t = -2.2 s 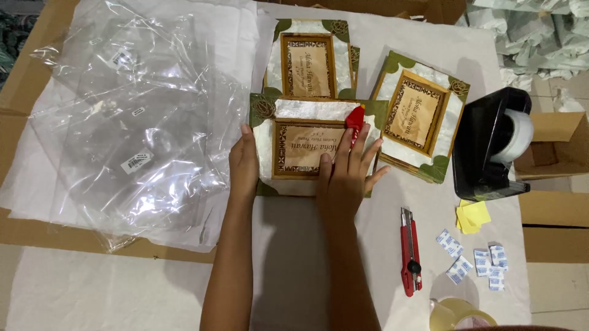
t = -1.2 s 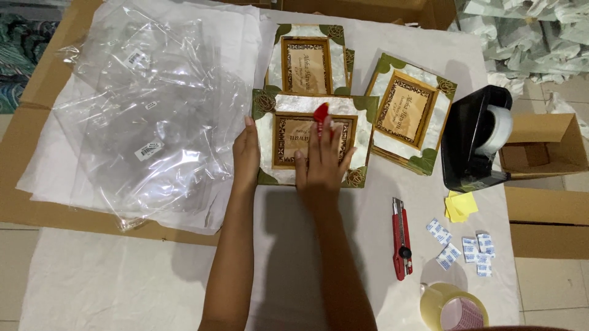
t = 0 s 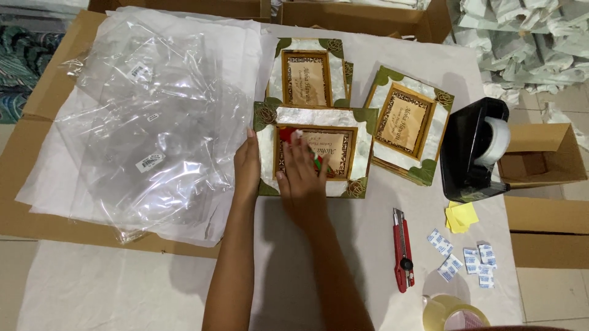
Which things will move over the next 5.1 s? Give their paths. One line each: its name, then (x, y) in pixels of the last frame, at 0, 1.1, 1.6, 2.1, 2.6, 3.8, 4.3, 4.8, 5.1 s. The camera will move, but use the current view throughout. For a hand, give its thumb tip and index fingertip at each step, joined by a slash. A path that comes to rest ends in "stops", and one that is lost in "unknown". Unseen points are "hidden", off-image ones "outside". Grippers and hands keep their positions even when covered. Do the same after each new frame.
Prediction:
red patterned cloth: (294, 139) (327, 148) (282, 160) (323, 162) (278, 164) (286, 145) (344, 133) (293, 138) (283, 152)
right hand: (278, 171)/(284, 144) (323, 163)/(318, 157) (293, 173)/(276, 171) (338, 168)/(327, 175) (294, 173)/(283, 175) (274, 174)/(272, 147) (313, 157)/(339, 136) (272, 174)/(289, 141) (279, 175)/(279, 147)

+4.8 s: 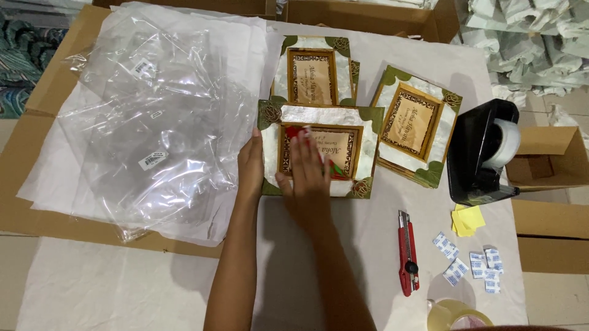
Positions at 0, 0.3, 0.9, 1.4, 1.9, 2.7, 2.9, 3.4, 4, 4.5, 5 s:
red patterned cloth: (298, 137) (288, 151) (310, 171) (312, 171) (295, 170) (335, 172) (313, 175) (291, 179) (310, 184) (269, 180) (301, 184)
right hand: (276, 173)/(294, 139) (283, 174)/(284, 146) (308, 179)/(300, 178) (316, 179)/(308, 178) (296, 178)/(292, 178) (337, 170)/(333, 171) (315, 172)/(310, 174) (286, 189)/(283, 183) (303, 192)/(306, 184) (263, 189)/(265, 182) (301, 190)/(300, 186)

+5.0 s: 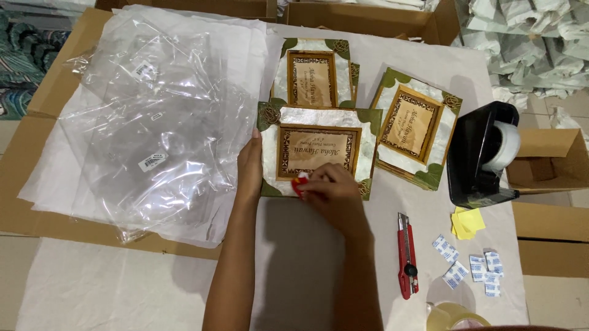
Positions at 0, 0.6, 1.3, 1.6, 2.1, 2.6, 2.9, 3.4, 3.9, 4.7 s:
red patterned cloth: (300, 185) (337, 188) (270, 182) (286, 183) (333, 184) (299, 182) (274, 169) (275, 169) (275, 168) (281, 173)
left hand: (258, 126)/(263, 125) (259, 127)/(264, 126) (257, 127)/(266, 126) (256, 128)/(264, 129) (256, 124)/(261, 126) (257, 125)/(258, 129) (279, 132)/(278, 132) (278, 132)/(274, 137) (274, 132)/(277, 139) (293, 182)/(294, 159)
right hand: (301, 191)/(300, 188) (335, 199)/(332, 194) (270, 188)/(267, 184) (284, 190)/(284, 185) (329, 195)/(327, 187) (296, 190)/(298, 184) (275, 183)/(276, 156) (364, 165)/(379, 147) (372, 152)/(362, 164) (376, 159)/(369, 183)

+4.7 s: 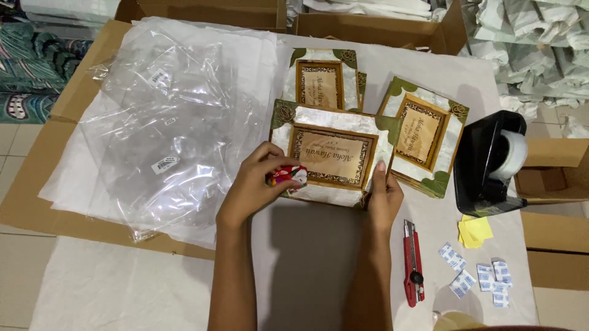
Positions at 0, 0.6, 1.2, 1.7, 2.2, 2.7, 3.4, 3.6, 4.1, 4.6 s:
white photo frame with green corners: (331, 156) (327, 160) (322, 167) (322, 166) (329, 164) stops
red patterned cloth: (288, 176) (280, 161) (268, 146) (276, 150) (279, 175) (279, 146) (280, 180) (280, 185) (279, 149) (276, 155)
left hand: (300, 185)/(301, 162) (287, 155)/(282, 150) (265, 140)/(255, 128) (269, 152)/(272, 148) (275, 175)/(280, 172) (273, 146)/(274, 140) (276, 182)/(279, 177) (275, 184)/(278, 178) (289, 149)/(268, 141) (275, 152)/(278, 147)
right hand: (382, 164)/(374, 188) (376, 160)/(369, 183) (373, 163)/(366, 186) (372, 159)/(365, 185) (378, 162)/(372, 162) (381, 164)/(377, 159) (380, 159)/(371, 174) (377, 158)/(368, 176) (382, 158)/(373, 157) (384, 166)/(375, 162)

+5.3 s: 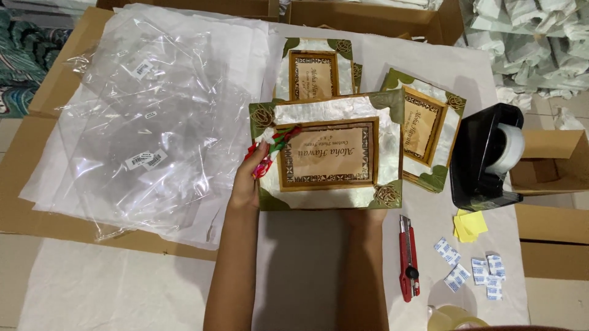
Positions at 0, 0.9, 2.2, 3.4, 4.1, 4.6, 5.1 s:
white photo frame with green corners: (328, 153) (319, 171) (322, 134) (309, 132) (298, 131) (299, 130) (295, 138)
red patterned cloth: (270, 145) (263, 144) (287, 189) (287, 177) (285, 174) (297, 186) (332, 171)
left hand: (263, 140)/(272, 137) (255, 130)/(260, 130) (276, 135)/(269, 129) (260, 142)/(267, 135) (245, 142)/(256, 131) (221, 131)/(262, 120) (212, 130)/(249, 120)
right hand: (415, 179)/(411, 170) (408, 178)/(388, 162) (410, 170)/(388, 165) (297, 178)/(292, 171) (288, 181)/(290, 172) (302, 185)/(309, 192) (346, 175)/(338, 174)

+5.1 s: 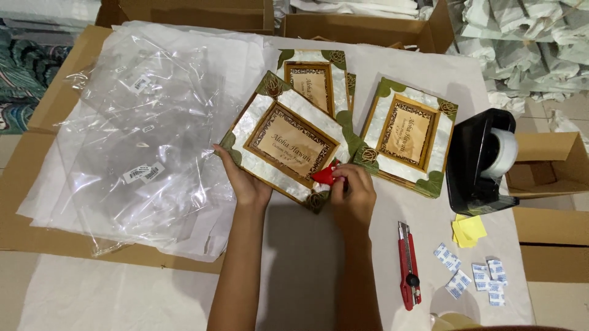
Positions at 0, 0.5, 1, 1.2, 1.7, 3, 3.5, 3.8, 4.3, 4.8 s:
white photo frame with green corners: (291, 143) (289, 139) (287, 143) (287, 144) (289, 147) (291, 152) (290, 151) (290, 150) (291, 152) (308, 180)
red patterned cloth: (328, 176) (313, 188) (338, 171) (334, 172) (346, 173) (357, 176) (329, 190) (310, 202) (334, 186) (355, 179)
left hand: (210, 138)/(245, 128) (211, 142)/(249, 129) (206, 139)/(246, 123) (206, 138)/(246, 122) (208, 140)/(248, 125) (211, 131)/(248, 120) (208, 133)/(244, 121) (211, 132)/(240, 121) (214, 134)/(243, 123) (257, 126)/(264, 128)
right hand: (341, 178)/(334, 177) (310, 189)/(311, 190) (340, 173)/(344, 159) (337, 174)/(334, 166) (348, 173)/(344, 164) (357, 175)/(356, 167) (325, 190)/(321, 184) (306, 203)/(303, 201) (330, 188)/(328, 180) (351, 174)/(351, 166)

